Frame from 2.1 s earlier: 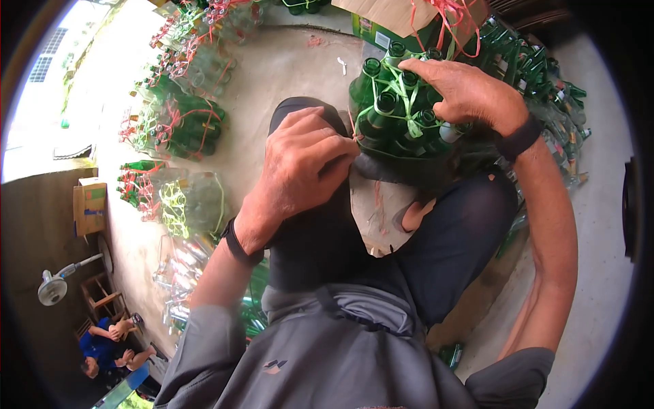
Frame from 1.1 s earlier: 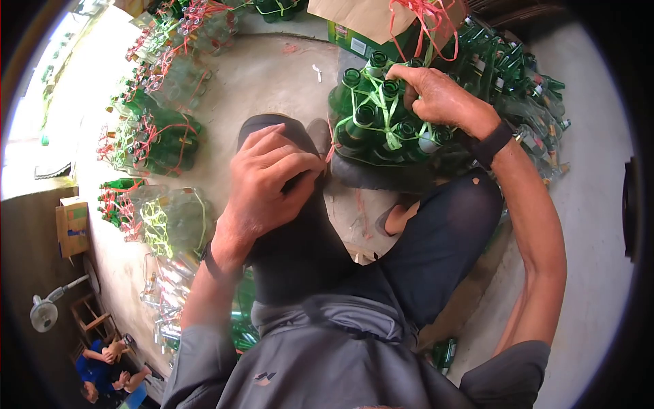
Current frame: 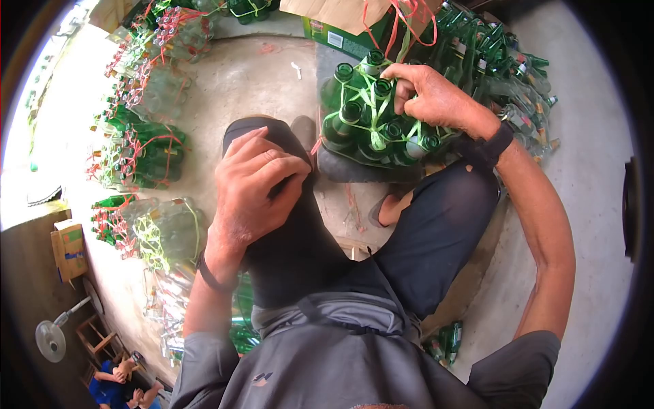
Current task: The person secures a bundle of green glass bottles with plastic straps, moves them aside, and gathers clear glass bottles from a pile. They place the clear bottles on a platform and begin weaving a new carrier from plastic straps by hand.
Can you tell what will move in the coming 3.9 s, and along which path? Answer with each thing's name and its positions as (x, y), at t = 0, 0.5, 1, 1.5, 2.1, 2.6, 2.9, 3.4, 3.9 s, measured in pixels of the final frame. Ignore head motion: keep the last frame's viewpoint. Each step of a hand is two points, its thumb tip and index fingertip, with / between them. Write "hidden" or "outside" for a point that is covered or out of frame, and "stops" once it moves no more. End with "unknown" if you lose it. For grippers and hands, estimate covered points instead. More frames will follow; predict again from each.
strapped bundle of green bottles: (375, 116) (403, 125) (472, 140) (529, 204) (483, 285) (464, 309) stops
left hand: (294, 171)/(304, 168) (300, 173)/(310, 170) (315, 172)/(324, 169) (327, 170)/(337, 167) (341, 164)/(352, 164) (331, 149)/(342, 150) (335, 150)/(345, 150) (339, 148)/(348, 148) (335, 144)/(341, 144)
right hand: (416, 105)/(383, 82) (439, 114)/(412, 92) (503, 133)/(492, 109) (553, 213)/(554, 185) (498, 293)/(503, 278) (473, 320)/(481, 308) (475, 323)/(482, 315) (472, 327)/(479, 320) (471, 327)/(479, 320)

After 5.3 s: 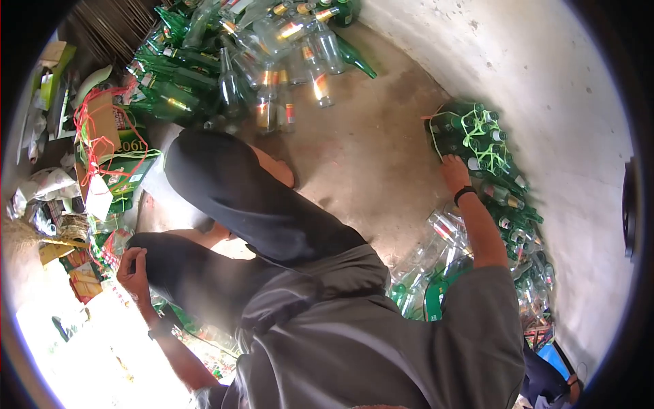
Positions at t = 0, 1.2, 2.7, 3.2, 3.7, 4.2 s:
left hand: (140, 253)/(139, 251) (120, 263)/(124, 260) (123, 260)/(126, 260) (125, 264)/(126, 263) (128, 270)/(129, 270) (128, 268)/(129, 269)
right hand: (445, 169)/(445, 169) (377, 179)/(376, 176) (275, 62)/(280, 61) (230, 33)/(244, 37) (238, 25)/(247, 30) (247, 21)/(250, 23)

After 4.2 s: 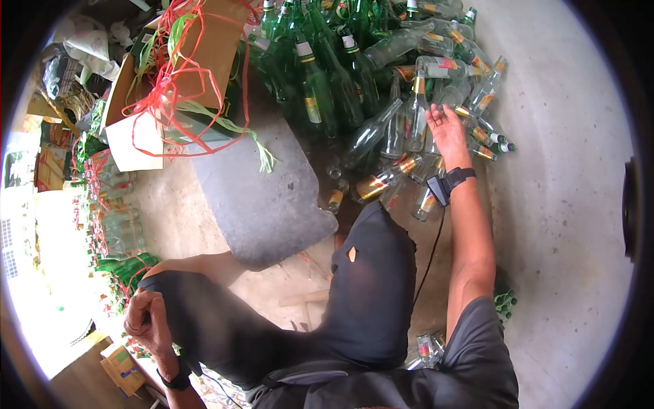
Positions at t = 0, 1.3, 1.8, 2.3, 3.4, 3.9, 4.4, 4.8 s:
plain clear glass bottle: (454, 96) (332, 198) (299, 249) (220, 199) (208, 179) (200, 176) stops
left hand: (154, 298)/(156, 300) (257, 304)/(254, 282) (293, 269)/(290, 245) (235, 217)/(216, 196) (197, 171)/(178, 165) (199, 177)/(182, 168) (179, 206)/(171, 193) (205, 223)/(206, 208)
right hand: (445, 105)/(442, 108) (413, 240)/(401, 240) (310, 288)/(322, 288) (329, 293)/(325, 274) (366, 293)/(357, 277) (445, 227)/(436, 221) (442, 181)/(444, 180) (435, 157)/(446, 156)

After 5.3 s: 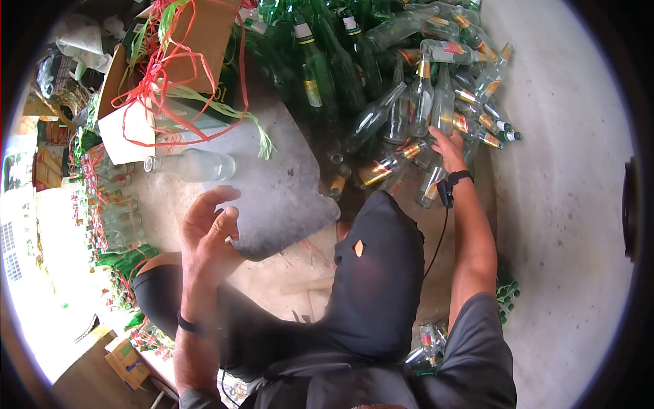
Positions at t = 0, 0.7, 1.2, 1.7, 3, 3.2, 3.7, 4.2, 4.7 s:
plain clear glass bottle: (442, 106) (448, 144) (445, 176) (309, 188) (217, 155) (224, 155) (226, 157) (226, 151) (222, 155)
left hand: (232, 208)/(233, 192) (246, 227)/(246, 206) (253, 227)/(255, 206) (205, 180)/(237, 162) (218, 139)/(202, 139) (218, 134)/(200, 137) (211, 126)/(192, 134) (207, 130)/(193, 126) (192, 151)/(175, 132)
right hand: (431, 126)/(437, 127) (450, 164)/(443, 160) (448, 222)/(444, 206) (378, 218)/(385, 165) (335, 288)/(332, 272) (336, 288)/(333, 272) unknown

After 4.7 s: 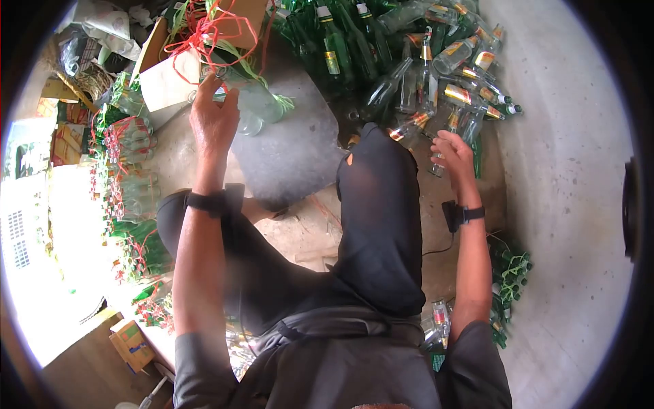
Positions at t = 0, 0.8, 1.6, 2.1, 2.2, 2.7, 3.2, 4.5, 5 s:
clear bottle with yellow label: (407, 129) (407, 129) (392, 127) (385, 121) (386, 124) (390, 131) (393, 130) (295, 78) (297, 89)
tangle of red and green plastic straps: (204, 36) (204, 36) (203, 8) (211, 6) (210, 7) (206, 12) (197, 20) (201, 27) (202, 25)
left hand: (233, 90)/(218, 77) (224, 111)/(215, 96) (213, 49)/(226, 36) (215, 48)/(229, 42) (218, 45)/(229, 41) (163, 24)/(171, 26) (149, 68)/(150, 60) (236, 57)/(243, 56) (234, 53)/(235, 58)
right hand: (438, 139)/(436, 131) (425, 117)/(432, 111) (423, 119)/(426, 120) (419, 122)/(423, 121) (421, 124)/(423, 123) (423, 133)/(425, 130) (421, 136)/(425, 134) (413, 90)/(420, 84) (406, 99)/(414, 97)

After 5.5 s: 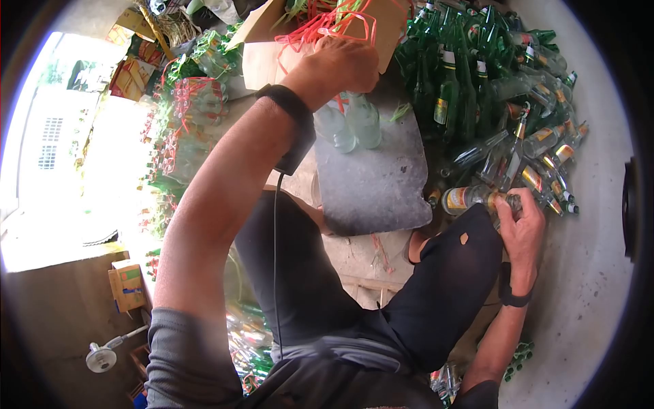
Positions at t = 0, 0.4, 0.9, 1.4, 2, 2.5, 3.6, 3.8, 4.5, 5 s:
clear bottle with yellow label: (474, 200) (473, 201) (470, 199) (470, 200) (470, 204) (486, 163) (393, 118) stops
tangle of red and green plastic straps: (329, 20) (324, 19) (326, 17) (327, 16) outside (303, 16) (294, 44) (295, 47) (333, 26) (333, 26)
left hand: (362, 73)/(356, 72) (355, 67)/(356, 64) (348, 67)/(351, 66) (344, 62)/(347, 62) (278, 19)/(283, 20) (261, 36)/(268, 35) (272, 51)/(261, 49) (276, 53)/(268, 52) (262, 62)/(265, 57) (250, 58)/(250, 57)
right hand: (502, 199)/(510, 197) (503, 198)/(510, 196) (498, 198)/(506, 197) (498, 199)/(505, 198) (502, 199)/(508, 199) (520, 160)/(528, 156) (394, 95)/(408, 86) (391, 94)/(405, 88) (395, 105)/(411, 91) (505, 153)/(502, 156)

